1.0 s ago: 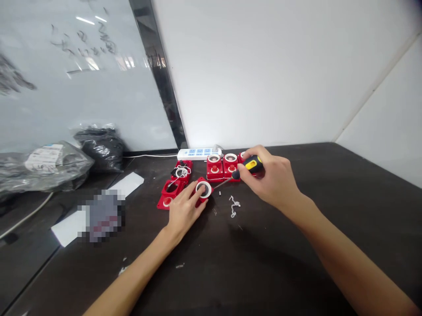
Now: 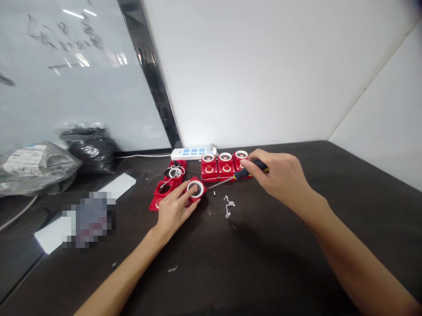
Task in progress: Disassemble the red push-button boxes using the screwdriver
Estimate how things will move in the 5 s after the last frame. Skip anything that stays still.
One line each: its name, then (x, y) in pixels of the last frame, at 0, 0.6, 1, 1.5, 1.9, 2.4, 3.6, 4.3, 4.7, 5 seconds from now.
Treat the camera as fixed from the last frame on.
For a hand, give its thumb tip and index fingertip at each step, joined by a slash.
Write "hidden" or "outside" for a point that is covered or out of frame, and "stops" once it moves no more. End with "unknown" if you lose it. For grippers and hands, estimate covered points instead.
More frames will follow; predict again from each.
black and yellow screwdriver: (239, 175) (231, 174) (235, 175) (239, 178) (242, 176) (238, 182) (248, 183) (248, 187) stops
left hand: (196, 198)/(196, 188) (195, 196)/(192, 187) (198, 200)/(198, 189) (199, 201)/(201, 190) (200, 199)/(201, 188) (199, 201)/(199, 191) (199, 204)/(202, 196) stops
right hand: (245, 162)/(248, 165) (239, 172)/(232, 161) (245, 172)/(239, 169) (240, 169)/(241, 156) (254, 173)/(250, 161) (242, 170)/(247, 173) (263, 166)/(264, 171) (264, 183)/(259, 182) (263, 183)/(262, 176) (262, 180)/(257, 180)

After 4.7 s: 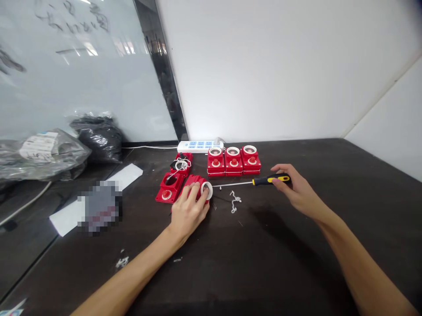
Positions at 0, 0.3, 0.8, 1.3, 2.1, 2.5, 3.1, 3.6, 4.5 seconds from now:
black and yellow screwdriver: (255, 182) (255, 184) (253, 186) (251, 186) (251, 185) (251, 186) (248, 185) (249, 189) (254, 187)
left hand: (203, 198)/(208, 190) (203, 197)/(207, 189) (217, 200)/(216, 185) (202, 195)/(209, 183) (200, 195)/(208, 184) (200, 195)/(208, 184) (197, 197)/(204, 187) (198, 198)/(205, 189) (195, 197)/(201, 187)
right hand: (273, 179)/(272, 172) (273, 176)/(266, 176) (266, 175)/(264, 180) (262, 177)/(262, 180) (262, 180)/(259, 181) (262, 185)/(259, 181) (259, 182)/(258, 176) (262, 180)/(258, 180) (267, 180)/(266, 177)

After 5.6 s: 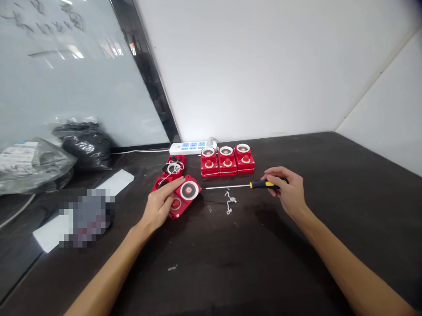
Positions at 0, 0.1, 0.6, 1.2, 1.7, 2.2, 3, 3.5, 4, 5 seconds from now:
black and yellow screwdriver: (252, 185) (252, 185) (251, 185) (246, 185) (246, 187) (248, 187) (249, 187) (252, 186) (258, 184) (260, 183)
red push-button box with white ring: (184, 196) (184, 196) (186, 196) (190, 196) (190, 195) (190, 196) (189, 197) (189, 197) (189, 197) (194, 201)
left hand: (173, 193)/(183, 180) (173, 193)/(184, 180) (176, 196)/(187, 181) (185, 198)/(194, 184) (184, 196)/(193, 183) (183, 196)/(192, 183) (183, 197)/(191, 184) (182, 197)/(191, 185) (182, 197)/(191, 184) (210, 192)/(208, 183)
right hand: (267, 176)/(267, 175) (267, 175)/(267, 175) (266, 176)/(265, 175) (261, 181)/(258, 175) (262, 176)/(256, 178) (256, 181)/(256, 178) (259, 178)/(258, 178) (263, 178)/(263, 176) (270, 177)/(270, 174) (273, 175)/(273, 172)

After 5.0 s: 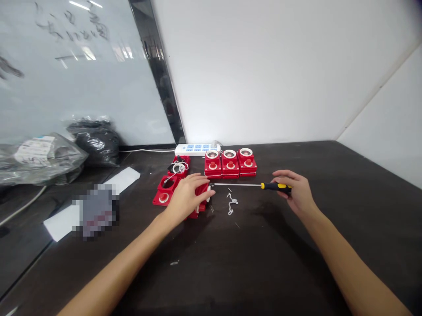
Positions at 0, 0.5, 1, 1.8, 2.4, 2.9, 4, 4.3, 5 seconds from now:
black and yellow screwdriver: (262, 185) (263, 182) (262, 182) (260, 184) (256, 192) (251, 193) (251, 193) (251, 193) (243, 185)
red push-button box with white ring: (197, 199) (199, 200) (196, 191) (197, 198) (196, 191) (197, 188) (197, 188) (197, 189) (193, 189)
left hand: (214, 192)/(211, 183) (213, 182)/(216, 186) (220, 189)/(219, 194) (201, 226)/(209, 187) (201, 208)/(202, 184) (201, 203)/(203, 183) unknown
right hand: (274, 179)/(274, 176) (277, 177)/(278, 175) (276, 178)/(277, 176) (273, 178)/(275, 177) (269, 182)/(269, 179) (263, 184)/(263, 183) (262, 186)/(262, 184) (261, 184)/(262, 183) (257, 176)/(257, 176)

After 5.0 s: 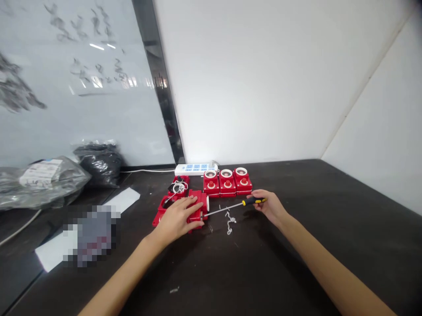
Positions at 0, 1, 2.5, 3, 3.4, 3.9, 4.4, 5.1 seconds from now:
black and yellow screwdriver: (243, 203) (247, 213) stops
red box cover with round hole: (164, 208) (164, 208) (164, 208) (164, 208) (164, 208) (171, 210) (167, 218) (181, 180)
left hand: (203, 224)/(204, 205) (199, 225)/(200, 206) (200, 225)/(202, 206) (201, 224)/(203, 206) (200, 224)/(202, 207) (175, 201)/(161, 187) (173, 216)/(162, 198) (188, 177)/(179, 167)
right hand: (255, 194)/(255, 194) (255, 201)/(254, 210) (259, 201)/(256, 201) (260, 197)/(258, 208) (261, 205)/(258, 201) (260, 202)/(258, 202) stops

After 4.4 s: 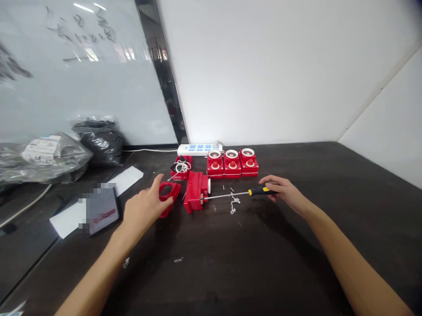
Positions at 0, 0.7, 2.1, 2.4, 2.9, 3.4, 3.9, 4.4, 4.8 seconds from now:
red box cover with round hole: (167, 197) (181, 160) stops
left hand: (172, 195)/(161, 177) (188, 157)/(178, 146) (201, 204)/(204, 180) (200, 203)/(204, 182) unknown
right hand: (264, 184)/(261, 184) (262, 185)/(259, 185) (262, 183)/(257, 182) (264, 175)/(260, 186) (266, 185)/(261, 178) (267, 186)/(264, 177) (265, 183)/(260, 174) (262, 183)/(258, 182) (267, 185)/(262, 176)

